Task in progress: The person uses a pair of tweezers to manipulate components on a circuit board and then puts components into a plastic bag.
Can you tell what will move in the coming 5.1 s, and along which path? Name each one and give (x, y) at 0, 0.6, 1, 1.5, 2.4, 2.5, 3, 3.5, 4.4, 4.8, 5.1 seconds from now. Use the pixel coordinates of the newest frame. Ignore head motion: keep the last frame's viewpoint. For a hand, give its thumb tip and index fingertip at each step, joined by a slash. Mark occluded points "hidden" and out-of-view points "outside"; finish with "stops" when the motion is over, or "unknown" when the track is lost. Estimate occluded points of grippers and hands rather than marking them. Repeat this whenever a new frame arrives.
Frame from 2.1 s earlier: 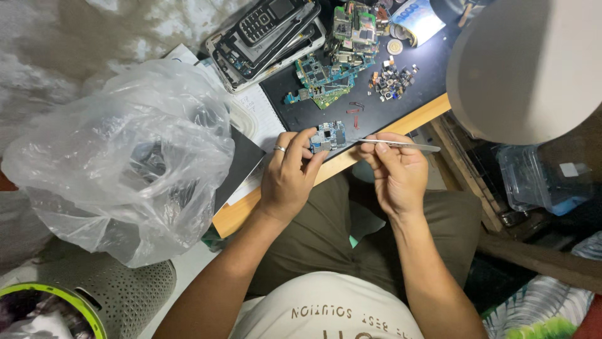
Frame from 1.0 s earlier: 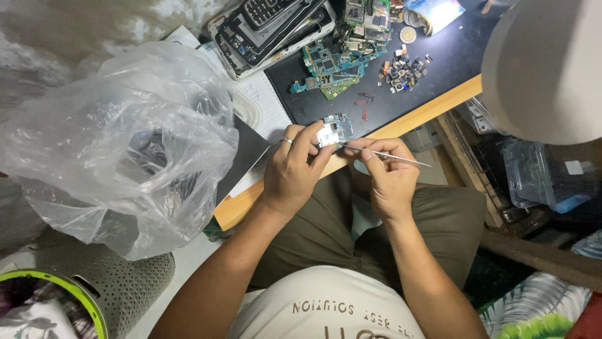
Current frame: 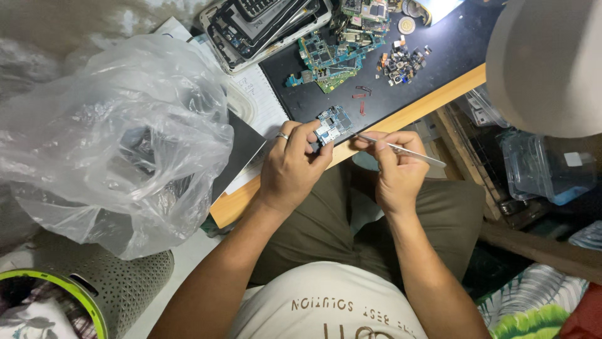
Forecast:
left hand: (329, 145)/(317, 123) (330, 145)/(319, 125) (330, 146)/(319, 126) (330, 146)/(315, 124) (349, 157)/(317, 142) (351, 158)/(322, 139) (347, 155)/(339, 128) stops
right hand: (381, 140)/(384, 140) (376, 142)/(380, 143) (377, 143)/(380, 143) (377, 144)/(380, 143) (374, 141)/(373, 135) stops

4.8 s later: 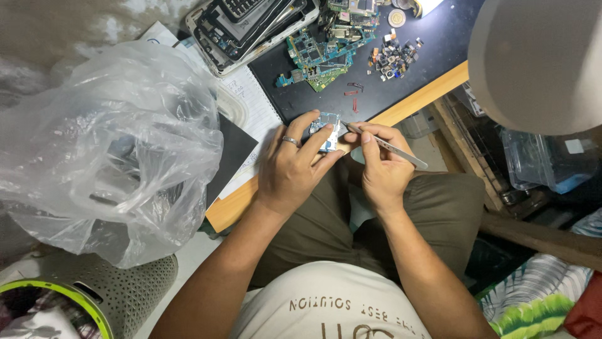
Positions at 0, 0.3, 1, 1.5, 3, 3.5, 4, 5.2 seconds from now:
metal tweezers: (385, 145) (387, 144) (386, 145) (386, 144) (388, 132) (384, 136) (387, 132) (406, 130)
left hand: (339, 153)/(329, 127) (338, 154)/(329, 128) (337, 154)/(328, 128) (338, 154)/(316, 113) (324, 150)/(309, 107) (325, 151)/(311, 110) (326, 152)/(314, 110) (329, 148)/(323, 127)
right hand: (366, 135)/(364, 130) (368, 134)/(366, 129) (367, 134)/(364, 129) (368, 134)/(365, 129) (363, 129)/(366, 124) (360, 134)/(363, 128) (367, 129)/(369, 126) (392, 125)/(393, 122)

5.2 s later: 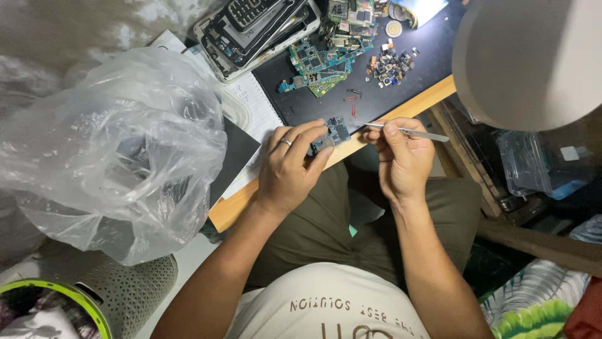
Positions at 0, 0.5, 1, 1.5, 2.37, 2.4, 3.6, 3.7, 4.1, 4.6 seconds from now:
small blue circuit board: (329, 135) (316, 120) (317, 121) (321, 121) (330, 140) (330, 140) (311, 63) (309, 56) stops
left hand: (328, 149)/(322, 128) (305, 127)/(302, 112) (305, 128)/(303, 112) (306, 126)/(306, 112) (327, 156)/(330, 145) (327, 156)/(329, 143) (332, 106)/(321, 51) (350, 167)/(350, 126) (185, 150)/(183, 143) (201, 122)/(197, 112)
right hand: (390, 127)/(391, 123) (388, 125)/(390, 121) (387, 126)/(389, 122) (385, 126)/(387, 124) (391, 125)/(390, 123) (391, 125)/(390, 124) (397, 123)/(393, 124) (400, 122)/(398, 122) (409, 120)/(406, 119) (397, 122)/(394, 122)

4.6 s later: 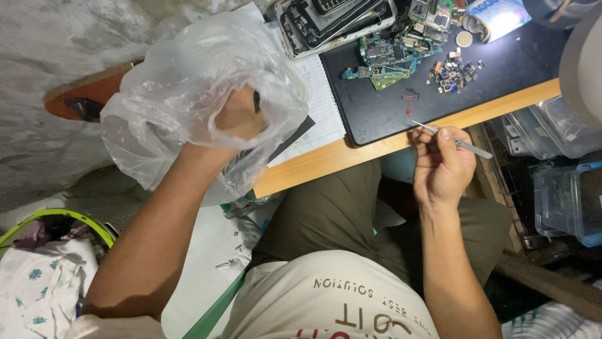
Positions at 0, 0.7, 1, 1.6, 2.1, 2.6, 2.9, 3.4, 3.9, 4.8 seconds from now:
metal tweezers: (451, 139) (452, 140) (452, 141) (447, 141) (444, 140) (440, 139) (441, 138) (455, 141) (431, 133) (443, 137)
dark circuit board with silver shields: hidden hidden hidden (273, 226) (369, 111) (375, 114) (375, 115) (374, 118) (383, 127) (398, 125)
teal circuit board with narrow arm: hidden hidden hidden hidden (354, 105) (363, 107) (363, 109) (378, 101) (368, 124) (368, 124)
left hand: (264, 97)/(260, 88) (255, 98)/(249, 91) (238, 96)/(232, 91) (261, 220)/(272, 203) (355, 113)/(351, 90) (367, 130)/(354, 98) (366, 133)/(351, 110) (368, 131)/(362, 106) (376, 132)/(378, 103) (387, 126)/(391, 103)
right hand: (446, 131)/(443, 132) (446, 133)/(443, 132) (445, 133)/(443, 133) (443, 134)/(441, 135) (434, 132)/(434, 131) (425, 131)/(426, 129) (427, 130)/(427, 128) (445, 130)/(426, 133) (405, 130)/(402, 123) (429, 132)/(417, 135)

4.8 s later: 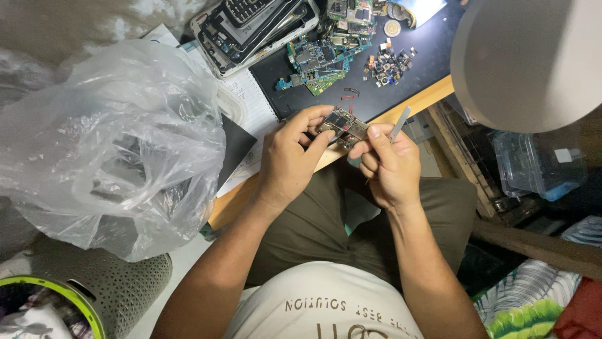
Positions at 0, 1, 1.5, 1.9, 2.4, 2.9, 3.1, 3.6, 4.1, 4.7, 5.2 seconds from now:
metal tweezers: (394, 131) (388, 132) (386, 128) (380, 124) (379, 120) (378, 117) (378, 117) (376, 117) (382, 119) (396, 119) (390, 123)
dark circuit board with silver shields: (344, 127) (338, 125) (337, 123) (334, 123) (332, 123) (333, 121) (333, 121) (332, 121) (337, 118) (349, 119) (347, 124)
left hand: (330, 133)/(329, 107) (329, 145)/(322, 105) (330, 144)/(322, 106) (328, 143)/(319, 105) (328, 142)/(319, 104) (329, 142)/(319, 104) (329, 142)/(319, 104) (327, 141)/(318, 104) (322, 139)/(316, 95) (335, 144)/(329, 98) (336, 141)/(328, 103)
right hand: (379, 128)/(368, 133) (370, 131)/(366, 119) (358, 129)/(356, 120) (351, 126)/(349, 123) (349, 125)/(347, 124) (349, 128)/(346, 121) (349, 124)/(347, 122) (355, 121)/(348, 121) (359, 122)/(352, 122) (372, 122)/(364, 120) (359, 128)/(359, 122)

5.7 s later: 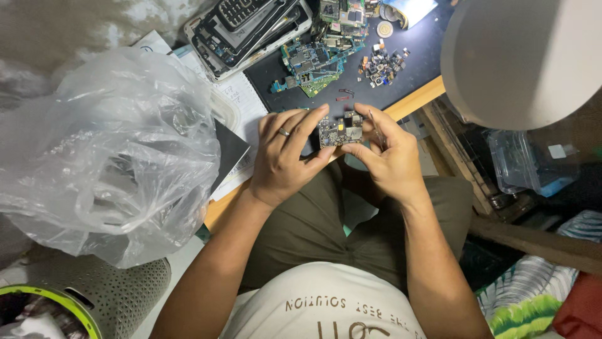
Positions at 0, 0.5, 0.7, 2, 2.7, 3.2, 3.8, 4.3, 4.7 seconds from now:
metal tweezers: (375, 130) (366, 120) (370, 122) (384, 132) (386, 131) (386, 131) (385, 130) (393, 123) (394, 132)
dark circuit board with silver shields: (340, 129) (351, 134) (347, 136) (337, 127) (337, 127) (337, 127) (335, 127) (336, 114) (319, 66)
left hand: (330, 148)/(321, 107) (358, 167)/(343, 100) (356, 166)/(347, 99) (334, 149)/(331, 103) (336, 149)/(333, 106) (338, 149)/(328, 103) (339, 149)/(327, 102) (331, 138)/(322, 91) (316, 81)/(305, 49)
right hand: (347, 148)/(357, 106) (358, 151)/(340, 133) (359, 153)/(336, 136) (356, 138)/(353, 128) (356, 137)/(353, 128) (359, 138)/(355, 127) (358, 135)/(355, 129) (368, 125)/(361, 122) (375, 127)/(365, 125)

